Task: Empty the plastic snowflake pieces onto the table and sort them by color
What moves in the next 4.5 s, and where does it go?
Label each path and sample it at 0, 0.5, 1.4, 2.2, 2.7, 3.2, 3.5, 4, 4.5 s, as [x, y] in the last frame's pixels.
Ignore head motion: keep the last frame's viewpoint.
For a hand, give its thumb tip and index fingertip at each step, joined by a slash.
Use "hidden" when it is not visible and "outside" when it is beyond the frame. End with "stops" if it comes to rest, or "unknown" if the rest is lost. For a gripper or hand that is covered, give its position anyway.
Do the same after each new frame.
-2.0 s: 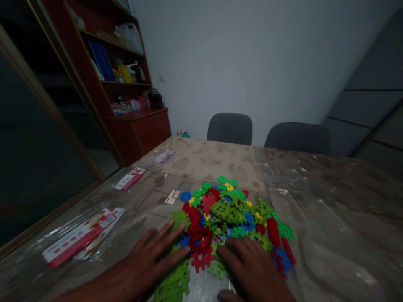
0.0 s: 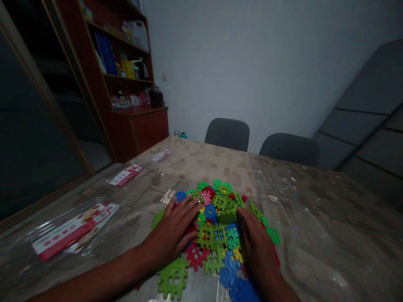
pile of colorful plastic pieces: [217, 237] [215, 232] [213, 230] [217, 224] [216, 230] [216, 232] [213, 227] stops
left hand: [192, 230]/[202, 209] [200, 234]/[207, 212] outside/[185, 245] [192, 258]/[196, 215] [188, 251]/[199, 229] [187, 290]/[207, 262] [190, 260]/[203, 260] [192, 239]/[205, 226] [191, 228]/[202, 217]
right hand: [243, 226]/[235, 211] [228, 228]/[222, 214] [210, 237]/[204, 222] [192, 253]/[188, 230] [230, 250]/[232, 220] [231, 279]/[226, 249] [220, 237]/[212, 222] [224, 225]/[217, 217] [226, 220]/[222, 217]

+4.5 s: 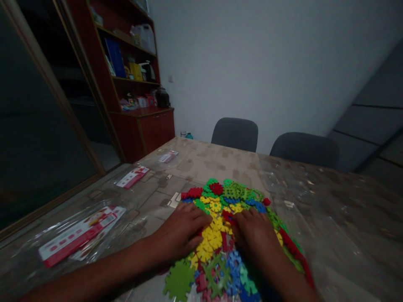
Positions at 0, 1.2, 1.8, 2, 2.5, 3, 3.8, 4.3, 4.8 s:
left hand: [201, 236]/[212, 224] [203, 253]/[213, 224] [201, 216]/[207, 219] [206, 234]/[219, 221] [205, 221]/[207, 220] [203, 230]/[211, 220] [209, 231]/[215, 228] [203, 238]/[217, 223] [210, 236]/[217, 220]
right hand: [238, 228]/[234, 225] [214, 247]/[213, 217] [233, 224]/[227, 222] [224, 232]/[216, 220] [233, 220]/[229, 217] [232, 219]/[224, 217] [248, 247]/[243, 241] [246, 240]/[239, 237] [228, 236]/[225, 231]

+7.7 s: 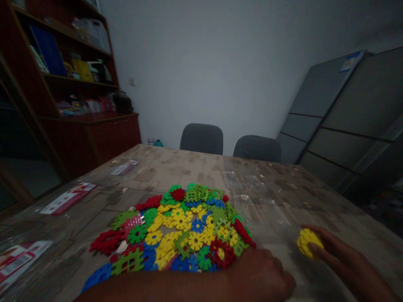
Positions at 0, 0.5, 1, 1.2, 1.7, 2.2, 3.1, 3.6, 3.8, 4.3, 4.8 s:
bunch of yellow snowflake pieces: [309, 242] [288, 214] [267, 194] [248, 178] [228, 180] stops
left hand: [275, 291]/[275, 286] [288, 298]/[283, 291] outside [208, 231]/[213, 231] [168, 196]/[175, 197] [169, 269]/[196, 232] outside/[190, 267] [163, 234]/[168, 231] [167, 234]/[175, 228] [171, 216]/[183, 206] [170, 216]/[178, 205]
right hand: [309, 242]/[301, 230] [287, 211]/[283, 205] [265, 190]/[264, 187] [245, 174]/[246, 173] [238, 169]/[238, 168] [215, 270]/[203, 258] [205, 264]/[198, 244] [214, 294]/[197, 281] outside/[191, 283] outside/[190, 269] outside/[190, 270]

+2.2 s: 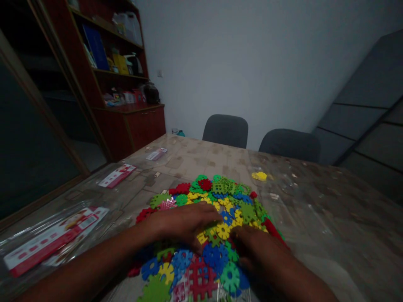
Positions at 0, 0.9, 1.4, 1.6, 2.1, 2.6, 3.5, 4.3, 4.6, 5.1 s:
bunch of green snowflake pieces: hidden hidden hidden hidden hidden hidden [198, 212] [198, 213] [196, 208] [194, 227]
left hand: [201, 253]/[226, 224] [208, 286]/[221, 256] [195, 219]/[200, 218] [198, 220]/[206, 217] [200, 204]/[210, 196] [199, 204]/[206, 195] [192, 206]/[203, 209] [194, 217]/[195, 213] [191, 210]/[190, 210] [183, 230]/[194, 223]
right hand: [245, 264]/[231, 250] [234, 256]/[226, 235] [246, 288]/[228, 271] [237, 297]/[220, 270] [234, 295]/[218, 256] [234, 300]/[218, 258] [230, 291]/[217, 250] [229, 286]/[216, 253] [231, 275]/[224, 270] [225, 292]/[215, 252]

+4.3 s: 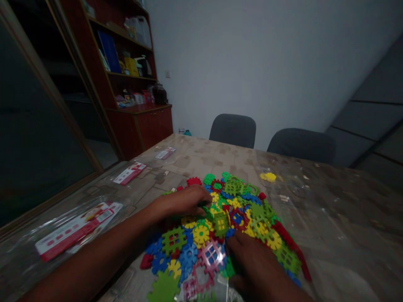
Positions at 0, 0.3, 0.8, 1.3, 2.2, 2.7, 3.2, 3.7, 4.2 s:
bunch of green snowflake pieces: [207, 212] [204, 207] [203, 225] [205, 228] [202, 221] [208, 227] [203, 209] [204, 219] [210, 219]
left hand: [202, 215]/[204, 211] [200, 208]/[199, 209] [192, 227]/[203, 222] [196, 239]/[206, 231] [195, 226]/[204, 224] [201, 237]/[211, 231] [199, 216]/[209, 215] [198, 227]/[207, 224] [205, 229]/[218, 226]
right hand: [238, 286]/[224, 253] [240, 276]/[233, 269] [234, 291]/[223, 251] [243, 290]/[230, 254] [237, 273]/[220, 256] [238, 270]/[229, 263] unknown

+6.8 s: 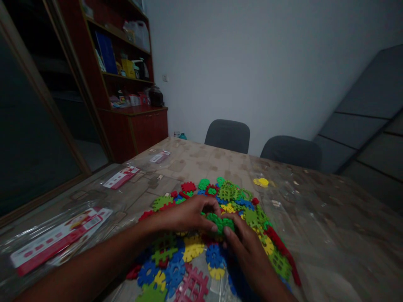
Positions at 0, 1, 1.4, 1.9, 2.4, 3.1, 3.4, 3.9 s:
bunch of green snowflake pieces: [220, 224] [276, 177] [299, 177] [288, 189] stops
bunch of blue snowflake pieces: hidden [226, 252] [226, 252] [226, 252] [231, 251] [225, 243] [229, 243] [234, 246]
left hand: [216, 232]/[218, 220] [208, 194]/[210, 191] [204, 190]/[207, 188] [195, 198]/[199, 196] [214, 268]/[223, 251] [218, 255]/[223, 246] [218, 253]/[216, 247] [214, 247]/[220, 239]
right hand: [226, 227]/[219, 222] [275, 175]/[274, 173] [292, 174]/[296, 173] [288, 184]/[283, 183] [260, 298]/[240, 260] [235, 255]/[230, 246] [238, 255]/[235, 251] [245, 255]/[241, 240]

